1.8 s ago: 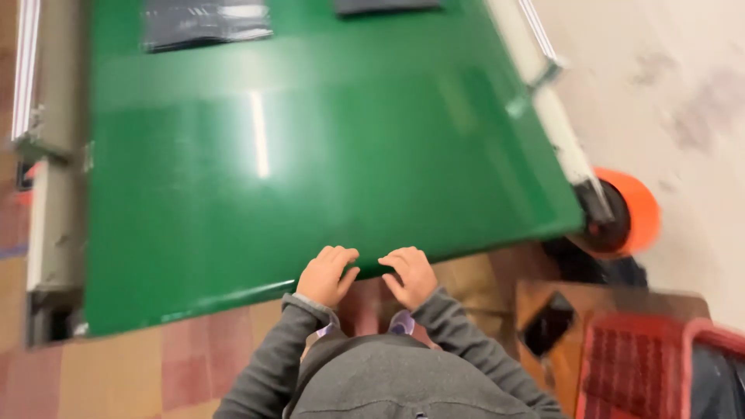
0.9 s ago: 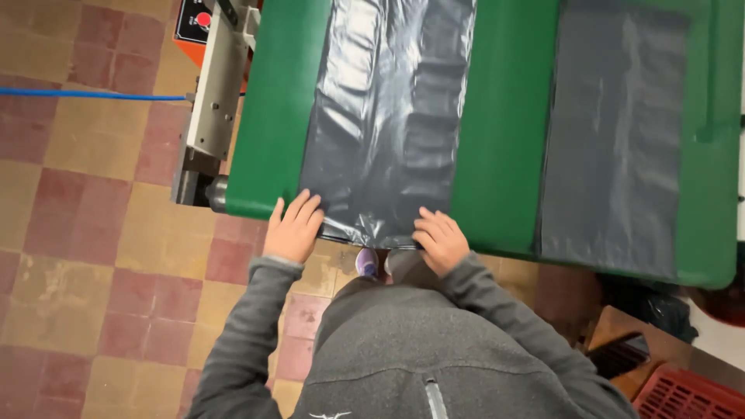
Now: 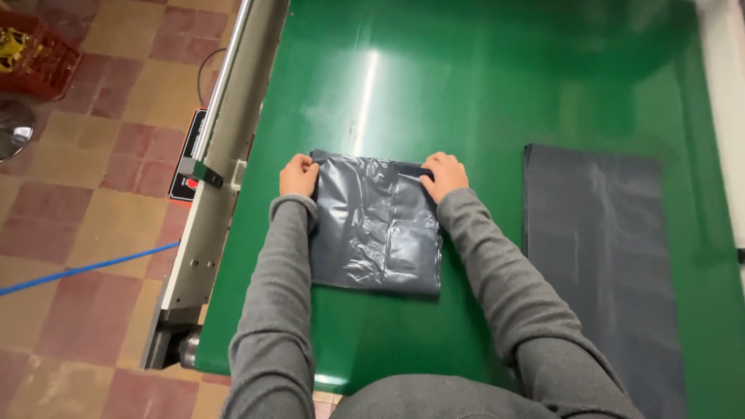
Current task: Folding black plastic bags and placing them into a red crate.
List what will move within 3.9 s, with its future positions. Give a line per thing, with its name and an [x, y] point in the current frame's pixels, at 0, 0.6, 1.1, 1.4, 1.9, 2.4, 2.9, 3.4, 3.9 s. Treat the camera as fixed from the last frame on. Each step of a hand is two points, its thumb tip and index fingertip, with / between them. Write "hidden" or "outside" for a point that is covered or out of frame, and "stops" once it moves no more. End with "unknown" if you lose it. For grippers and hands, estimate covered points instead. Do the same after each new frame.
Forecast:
black plastic bag: [375, 223] [377, 230] [368, 269] [369, 272] [397, 284] [398, 293] stops
black plastic bag: [603, 262] [603, 262] [603, 262] [603, 262] [603, 262] [605, 283] [565, 282] [534, 261] [536, 269]
left hand: [317, 164]/[311, 162] [311, 181]/[353, 197] [312, 274]/[298, 244] [323, 310]/[321, 305] [366, 266]/[359, 280] [452, 365]/[453, 345] outside [534, 214]/[530, 206] [565, 238]/[548, 217]
right hand: [420, 176]/[423, 168] [416, 202]/[416, 195] [403, 310]/[397, 304] [377, 331]/[364, 305] [414, 304]/[411, 300] outside/[535, 387] outside [647, 224]/[649, 218] [609, 220]/[618, 208]

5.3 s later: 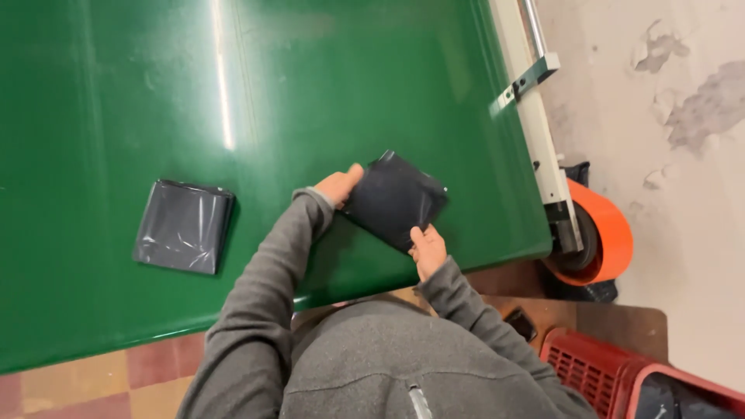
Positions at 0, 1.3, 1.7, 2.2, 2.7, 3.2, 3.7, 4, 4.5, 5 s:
black plastic bag: [396, 200] [226, 218] [195, 244] [408, 364] outside outside hidden hidden hidden hidden
left hand: [362, 168]/[371, 194] [179, 215]/[151, 205] [179, 229]/[162, 218] [441, 388]/[451, 387] [486, 387]/[496, 383] [494, 377]/[504, 374] [476, 376]/[481, 368] [423, 366]/[426, 358] [303, 338]/[303, 321] [335, 303]/[342, 271]
right hand: [413, 231]/[408, 228] [217, 232]/[233, 198] [207, 258]/[208, 206] [441, 379]/[454, 357] outside outside outside outside/[694, 402] [352, 311]/[359, 274] [391, 295]/[400, 249]

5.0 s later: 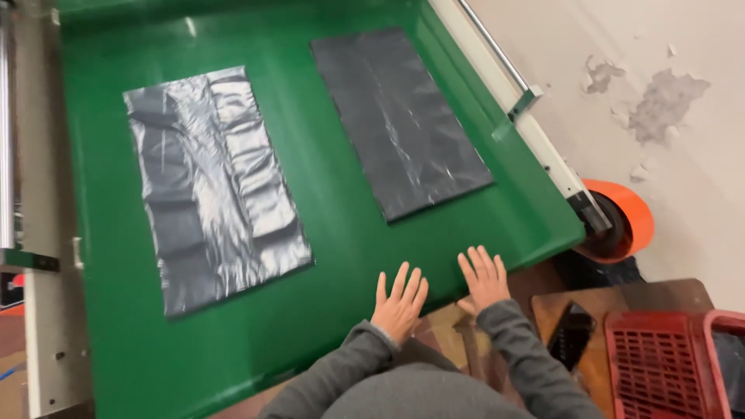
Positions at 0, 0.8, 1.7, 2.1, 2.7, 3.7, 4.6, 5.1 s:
black plastic bag: [399, 122] [501, 110] [433, 149] [440, 173] [443, 205] [453, 217] stops
black plastic bag: [215, 189] [215, 189] [215, 189] [215, 189] [215, 189] [215, 189] [229, 262] [241, 276]
left hand: [418, 313]/[422, 278] [407, 222]/[405, 221] [357, 159]/[345, 157] [357, 193]/[382, 192] [404, 263]/[391, 238] [425, 207]/[411, 208] [214, 405]/[207, 383] [184, 362]/[183, 356]
right hand: [460, 302]/[461, 254] [520, 190]/[517, 187] [428, 148]/[426, 131] [446, 163]/[446, 157] [473, 231]/[468, 224] [466, 236]/[461, 233] [313, 363]/[286, 353] [335, 299]/[332, 292]

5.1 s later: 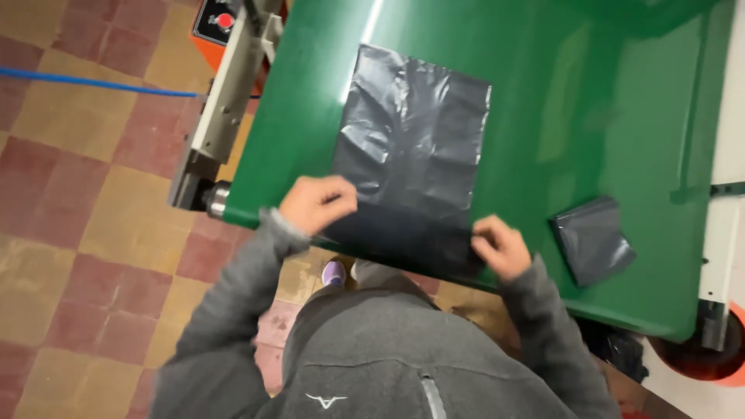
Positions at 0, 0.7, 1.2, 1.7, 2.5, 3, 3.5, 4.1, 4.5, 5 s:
black plastic bag: [410, 163] [401, 152] [402, 158] [399, 175] [421, 189] [433, 202] [576, 240] [555, 214] [631, 328] outside
left hand: [353, 203]/[351, 197] [373, 52]/[365, 53] [343, 81]/[382, 104] [351, 184]/[345, 150] [416, 155]/[402, 165] [451, 173]/[446, 163] [610, 221]/[599, 213] [596, 229]/[587, 212] outside outside
right hand: [474, 240]/[475, 233] [461, 94]/[472, 74] [465, 116]/[469, 107] [442, 210]/[440, 203] [439, 213]/[435, 205] [457, 222]/[456, 223] [630, 263]/[659, 268] [635, 274]/[673, 280] outside outside

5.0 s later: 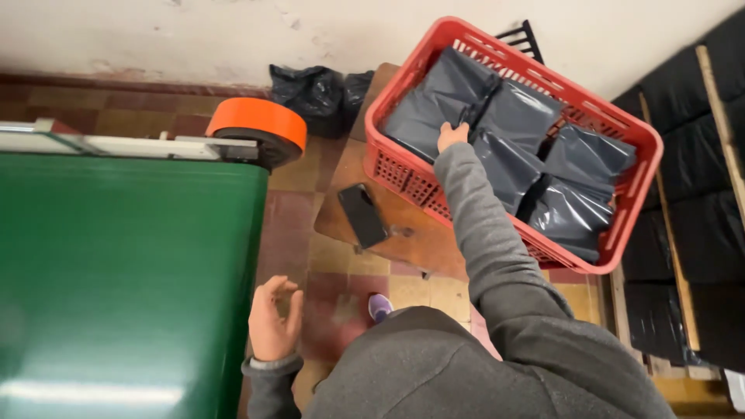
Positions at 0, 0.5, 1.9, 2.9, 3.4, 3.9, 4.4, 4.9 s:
left hand: [298, 293]/[282, 278] [239, 400]/[217, 395] outside outside outside outside outside outside
right hand: [450, 119]/[466, 119] [405, 135]/[428, 104] outside outside outside outside outside outside

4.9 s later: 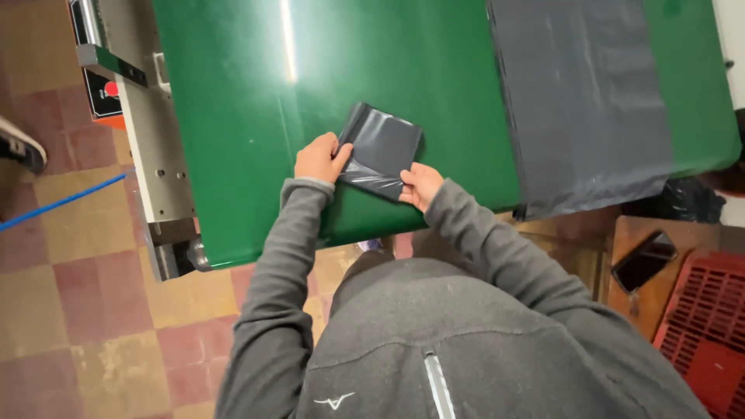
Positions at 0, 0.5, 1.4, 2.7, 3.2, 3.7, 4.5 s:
black plastic bag: [380, 151] [365, 161] stops
black plastic bag: [582, 99] [565, 90] [540, 85] [531, 106] [535, 112] [535, 118] [432, 138]
left hand: [353, 151]/[336, 157] [510, 216]/[529, 196] [542, 48]/[536, 44] [488, 76]/[475, 69] [515, 157]/[510, 153] [550, 87]/[537, 103] [426, 136]/[400, 131]
right hand: [400, 176]/[404, 176] [551, 229]/[541, 216] [668, 48]/[682, 23] [629, 116]/[625, 109] [554, 161]/[550, 136] [583, 133]/[580, 124] [467, 142]/[479, 112]

